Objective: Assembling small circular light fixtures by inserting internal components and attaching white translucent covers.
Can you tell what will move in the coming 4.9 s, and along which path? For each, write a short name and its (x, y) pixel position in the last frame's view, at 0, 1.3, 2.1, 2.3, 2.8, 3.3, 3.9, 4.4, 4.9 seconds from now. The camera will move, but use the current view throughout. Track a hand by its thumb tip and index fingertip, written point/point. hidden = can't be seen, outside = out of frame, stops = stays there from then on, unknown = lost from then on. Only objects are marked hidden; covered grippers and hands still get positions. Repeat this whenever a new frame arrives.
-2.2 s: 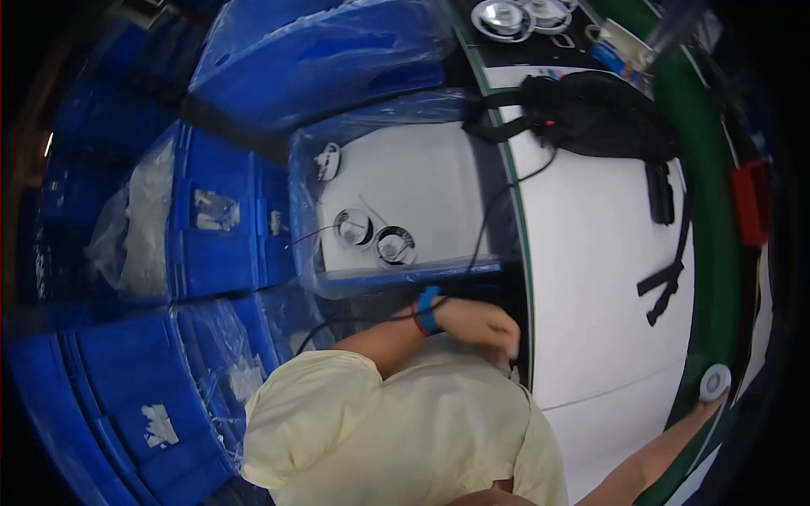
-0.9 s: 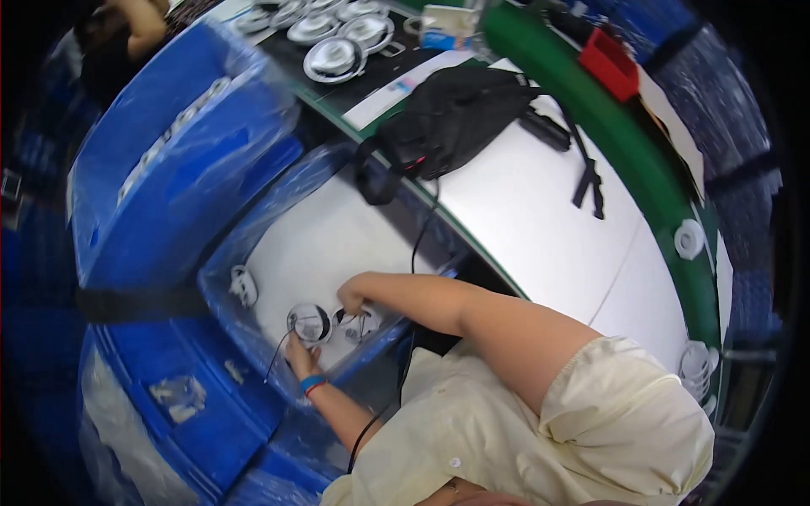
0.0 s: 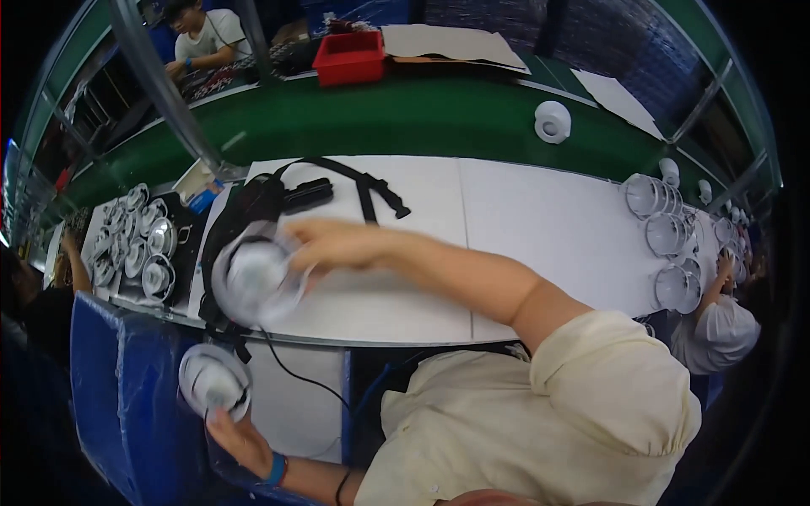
round wired light base: (214, 383) (441, 168) stops
round wired light base: (259, 275) (422, 219) stops
round wired light base: hidden (248, 452) (329, 233) (341, 216) (345, 209) stops
large white sheet: (291, 398) (291, 398) (291, 398) (291, 398) (302, 392) (252, 450) (223, 333) (454, 149) (688, 402)
left hand: (222, 405)/(216, 391) (248, 448)/(246, 446) (326, 248)/(330, 245) (334, 230)/(332, 234) (278, 452)/(287, 466) outside (170, 486)/(149, 473) (195, 237)/(173, 221) (391, 166)/(379, 138)
right hand: (294, 269)/(282, 255) (537, 123)/(537, 115) (370, 282)/(358, 234) (418, 332)/(396, 321) (397, 347)/(384, 346) (377, 351)/(361, 351) (409, 159)/(337, 138) (577, 239)/(561, 229) (658, 436)/(661, 433)

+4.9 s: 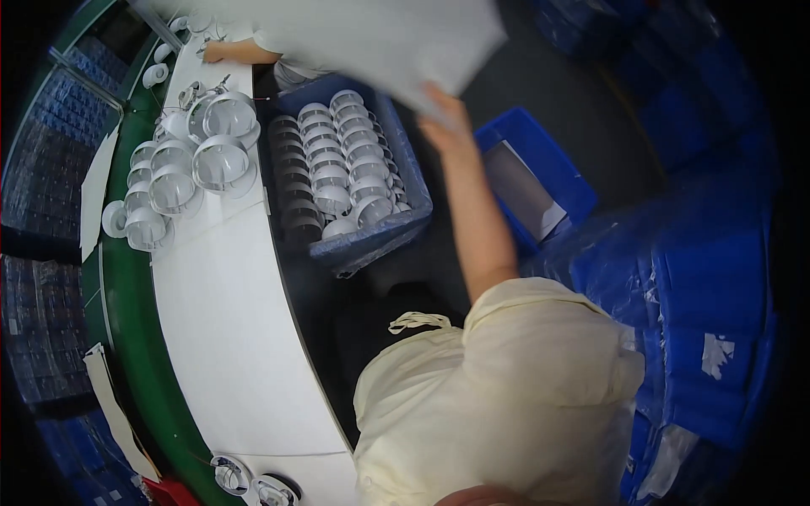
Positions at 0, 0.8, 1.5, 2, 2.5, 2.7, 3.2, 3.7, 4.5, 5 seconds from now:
round wired light base: hidden hidden (466, 463) (457, 465) (469, 483) outside outside outside stops
round wired light base: hidden hidden (452, 428) (450, 423) (454, 458) (427, 476) (320, 500) outside outside outside
round wired light base: hidden hidden (413, 467) (413, 467) (413, 467) (413, 467) (413, 467) (413, 467) (445, 466) outside
round wired light base: hidden hidden (424, 497) (424, 497) (424, 497) (424, 497) (424, 497) (424, 497) (413, 460) (417, 466)
left hand: outside outside (477, 457)/(479, 453) (466, 465)/(470, 465) (482, 478)/(483, 471) outside outside outside (450, 446)/(453, 445) outside
right hand: (427, 92)/(422, 85) (496, 204)/(500, 213) (380, 426)/(389, 430) (447, 446)/(449, 446) (442, 472)/(443, 480) (422, 486)/(416, 499) (317, 500)/(311, 502) outside/(301, 498) (405, 448)/(406, 446) (417, 469)/(413, 460)

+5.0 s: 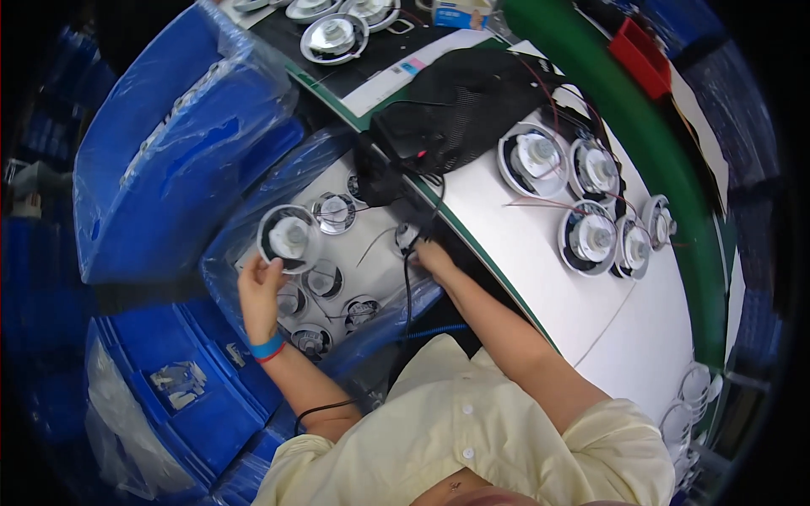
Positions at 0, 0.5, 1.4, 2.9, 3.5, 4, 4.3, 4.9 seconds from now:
round wired light base: (290, 238) (486, 210) (638, 182) (635, 176) stops
round wired light base: (409, 238) (501, 325) (635, 288) (641, 298) stops
round wired light base: (333, 213) hidden hidden (340, 222) (285, 223) (546, 205) (637, 126) (568, 95)
round wired light base: (359, 187) (359, 187) (359, 187) (359, 187) (410, 256) (608, 347) (677, 300) (654, 276)
left hand: (279, 261)/(271, 248) (398, 224)/(406, 181) (624, 163)/(616, 143) (335, 236)/(339, 235) (282, 244)/(286, 239) (473, 205)/(501, 179) (608, 100)/(603, 103) (554, 82)/(532, 75)
right hand: (409, 239)/(414, 239) (518, 345)/(526, 306) (652, 293)/(650, 277) (373, 177)/(373, 161) (424, 266)/(426, 242) (623, 350)/(639, 325) (675, 311)/(680, 299) (656, 283)/(655, 270)

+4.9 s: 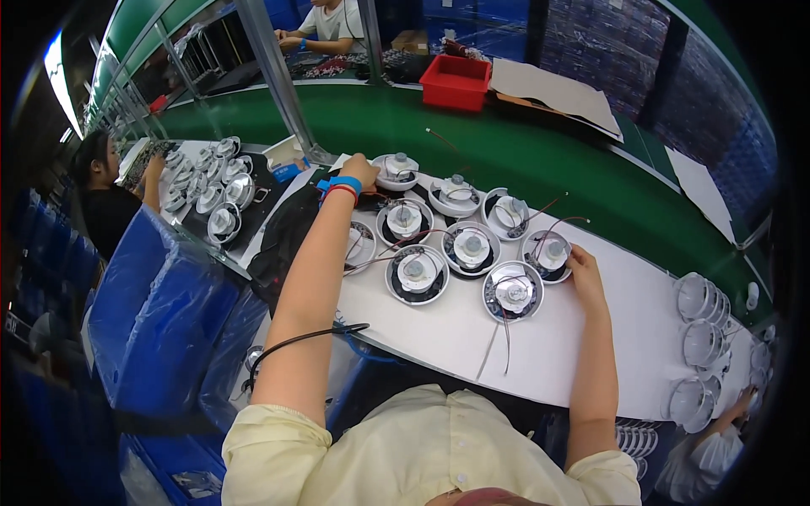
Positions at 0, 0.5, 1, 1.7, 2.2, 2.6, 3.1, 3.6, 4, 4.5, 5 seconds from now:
round wired light base: (261, 356) (261, 356) (261, 356) (261, 357) (287, 361) (237, 351) (217, 309) (460, 125) (611, 235) (581, 248) (581, 248)
round wired light base: (255, 387) (255, 387) (255, 387) (255, 387) (255, 387) (255, 387) (255, 387) (270, 367) (211, 346) (354, 294) (361, 285)
left hand: (380, 170)/(367, 174) (283, 224)/(287, 207) (281, 388)/(282, 386) (276, 365)/(262, 379) (284, 369)/(279, 371) (246, 384)/(246, 383) (273, 390)/(274, 389) (270, 380)/(258, 375) (216, 366)/(207, 355) (344, 313)/(328, 286) (301, 341)/(304, 332)
right hand: (567, 258)/(561, 248) (615, 256)/(611, 253) (341, 262)/(323, 265) (237, 339)/(239, 344) (284, 333)/(285, 328) (246, 333)/(251, 340) (224, 287)/(226, 296) (536, 141)/(517, 134) (635, 245)/(625, 244) (638, 258)/(649, 248) (484, 315)/(476, 297)

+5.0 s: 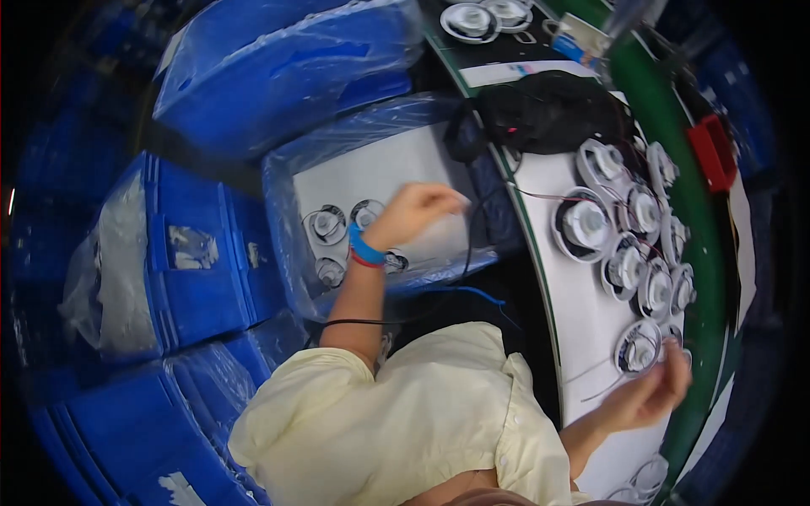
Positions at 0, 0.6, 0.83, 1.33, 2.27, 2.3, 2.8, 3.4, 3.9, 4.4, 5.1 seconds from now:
round wired light base: (367, 215) (374, 244) (385, 219) (395, 187) (692, 225) (704, 256) (627, 400) (638, 393) stops
round wired light base: (394, 262) (394, 262) (394, 262) (394, 262) (369, 257) (369, 252) (524, 294) (603, 334) stops
round wired light base: (327, 225) (327, 225) (327, 225) (327, 225) (327, 225) (327, 225) (327, 225) (327, 225) (327, 226) (334, 218) (479, 63)
left hand: (448, 199)/(456, 191) (379, 229)/(371, 228) (380, 206)/(378, 206) (383, 252)/(390, 233) (356, 241)/(355, 236) (353, 236)/(351, 229) (505, 248)/(512, 229) (565, 322)/(573, 304) (324, 238)/(322, 242) (324, 221)/(333, 223) (456, 59)/(458, 75)
right hand: (653, 368)/(666, 354) (421, 276)/(411, 286) (414, 208)/(408, 187) (409, 195)/(405, 182) (693, 258)/(683, 222) (705, 288)/(698, 254) (630, 413)/(635, 399) (657, 448)/(668, 433) (715, 404)/(719, 389) (705, 385)/(713, 366) (695, 378)/(701, 362)

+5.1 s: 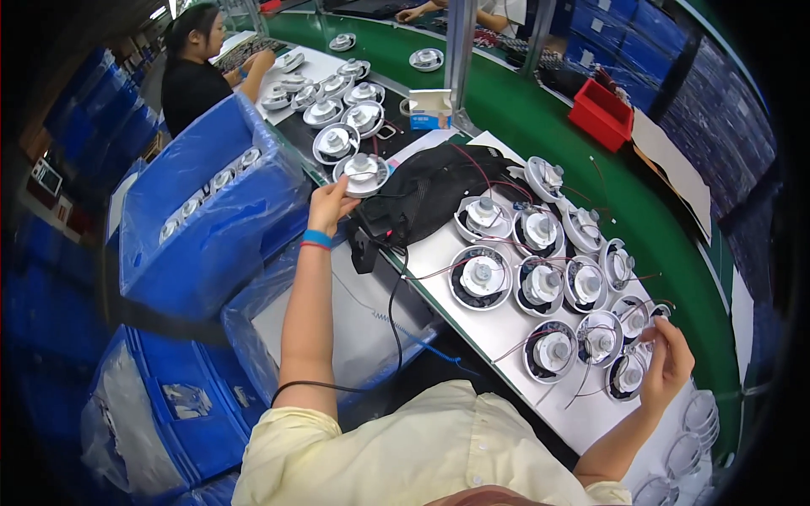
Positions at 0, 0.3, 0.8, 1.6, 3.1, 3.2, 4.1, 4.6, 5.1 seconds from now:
round wired light base: hidden hidden (317, 389) (396, 302) (619, 430) (619, 428) (627, 428) stops
white translucent cover: hidden hidden hidden hidden hidden hidden (634, 477) (642, 454) (609, 471)
left hand: (345, 175)/(354, 186) (298, 227)/(309, 226) (326, 391)/(320, 378) (368, 264)/(374, 268) (584, 433)/(599, 421) (624, 424)/(639, 403) (630, 441)/(637, 442) (631, 434)/(636, 431) (621, 444)/(631, 442)
right hand: (660, 335)/(657, 319) (676, 333)/(674, 314) (661, 303)/(656, 283) (551, 327)/(542, 304) (599, 443)/(598, 432) (598, 438)/(599, 429) (625, 496)/(651, 487) (644, 473)/(658, 450) (614, 493)/(627, 449)

